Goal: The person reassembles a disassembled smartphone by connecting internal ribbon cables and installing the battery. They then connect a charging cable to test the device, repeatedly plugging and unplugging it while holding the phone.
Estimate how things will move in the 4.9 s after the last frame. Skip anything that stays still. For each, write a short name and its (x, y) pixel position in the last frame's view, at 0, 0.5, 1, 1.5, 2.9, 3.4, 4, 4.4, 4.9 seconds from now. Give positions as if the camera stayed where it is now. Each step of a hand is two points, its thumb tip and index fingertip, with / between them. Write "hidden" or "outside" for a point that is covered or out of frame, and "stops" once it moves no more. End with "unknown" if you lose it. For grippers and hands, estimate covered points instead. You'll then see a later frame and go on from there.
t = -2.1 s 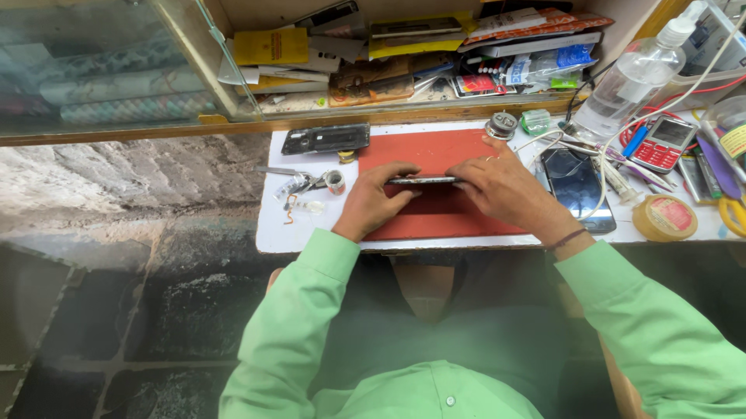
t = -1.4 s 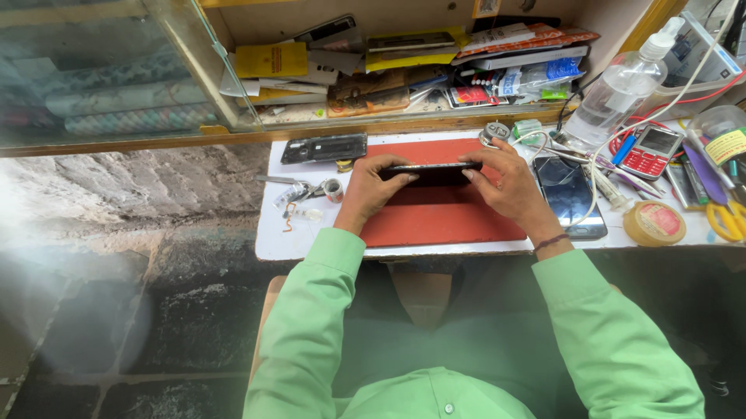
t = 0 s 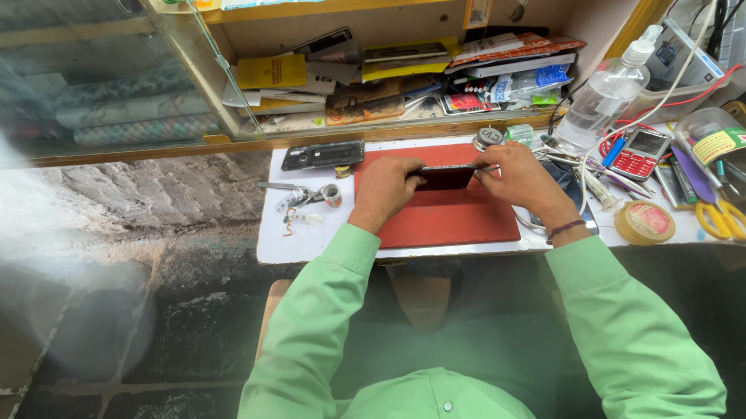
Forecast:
black smartphone with exposed battery: (441, 176) (440, 178) (441, 178) (441, 178) (442, 179) (430, 190) (434, 208) (428, 215) (430, 214)
white charging cable: (552, 156) (549, 153) (550, 153) (549, 154) (551, 154) (553, 158) (560, 181) (557, 188) (558, 187)
left hand: (421, 179)/(421, 169) (422, 179)/(422, 169) (421, 179)/(422, 171) (421, 179)/(422, 171) (422, 179)/(422, 171) (423, 188)/(419, 171) (409, 222)/(415, 191) (414, 239)/(395, 199) (416, 239)/(403, 205)
right hand: (480, 174)/(476, 169) (472, 181)/(472, 173) (471, 181)/(470, 172) (472, 181)/(470, 172) (472, 181)/(471, 173) (469, 189)/(480, 181) (484, 218)/(476, 204) (482, 229)/(474, 213) (483, 228)/(475, 212)

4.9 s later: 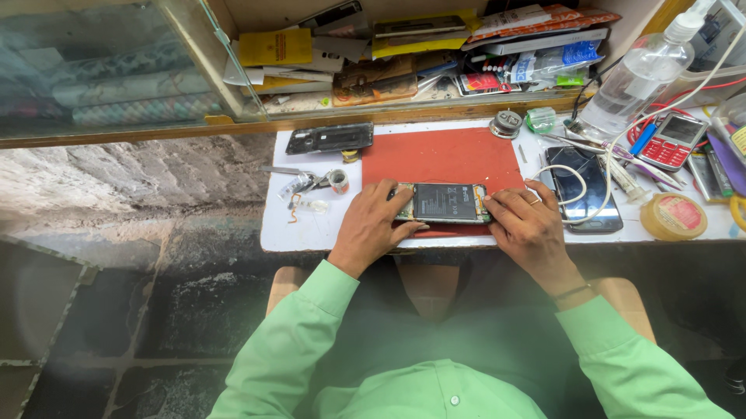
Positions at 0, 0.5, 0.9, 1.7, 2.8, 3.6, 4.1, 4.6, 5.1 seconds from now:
black smartphone with exposed battery: (438, 203) (451, 175) (436, 181) (437, 183) (435, 195) (434, 189) (430, 182) (427, 175) (419, 178)
white charging cable: (577, 176) (580, 163) (567, 143) (568, 142) (571, 175) (574, 169) (565, 149) (549, 138) (563, 137)
left hand: (423, 228)/(409, 192) (419, 176)/(420, 165) (421, 170)/(421, 155) (424, 173)/(418, 164) (425, 224)/(407, 183) (423, 213)/(408, 185) (395, 193)/(410, 176) (402, 183)/(409, 177) (398, 187)/(398, 174)
right hand: (494, 217)/(485, 201) (486, 185)/(495, 178) (480, 180)/(494, 182) (479, 179)/(481, 165) (472, 221)/(472, 204) (465, 213)/(461, 194) (465, 194)/(454, 182) (461, 177)/(456, 165) (440, 164)/(437, 157)

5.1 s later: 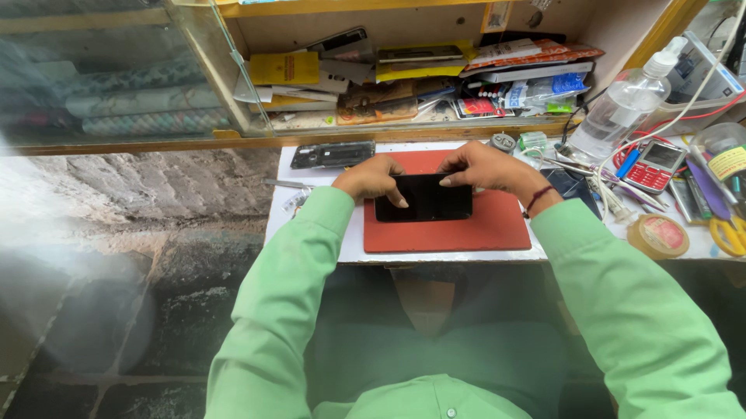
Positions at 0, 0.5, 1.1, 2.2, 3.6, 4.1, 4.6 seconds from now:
white charging cable: (564, 164) (559, 163) (545, 161) (531, 148) (544, 160) (533, 157) (533, 157)
left hand: (403, 205)/(403, 194) (401, 203)/(402, 187) (403, 203)/(405, 173) (369, 257)/(371, 249) (440, 222)/(425, 187) (423, 322)/(421, 315) (383, 337)/(373, 330)
right hand: (445, 185)/(442, 178) (443, 182)/(438, 177) (440, 186)/(440, 176) (510, 189)/(517, 181) (486, 197)/(482, 183) (532, 242)/(532, 231) (497, 337)/(499, 327)

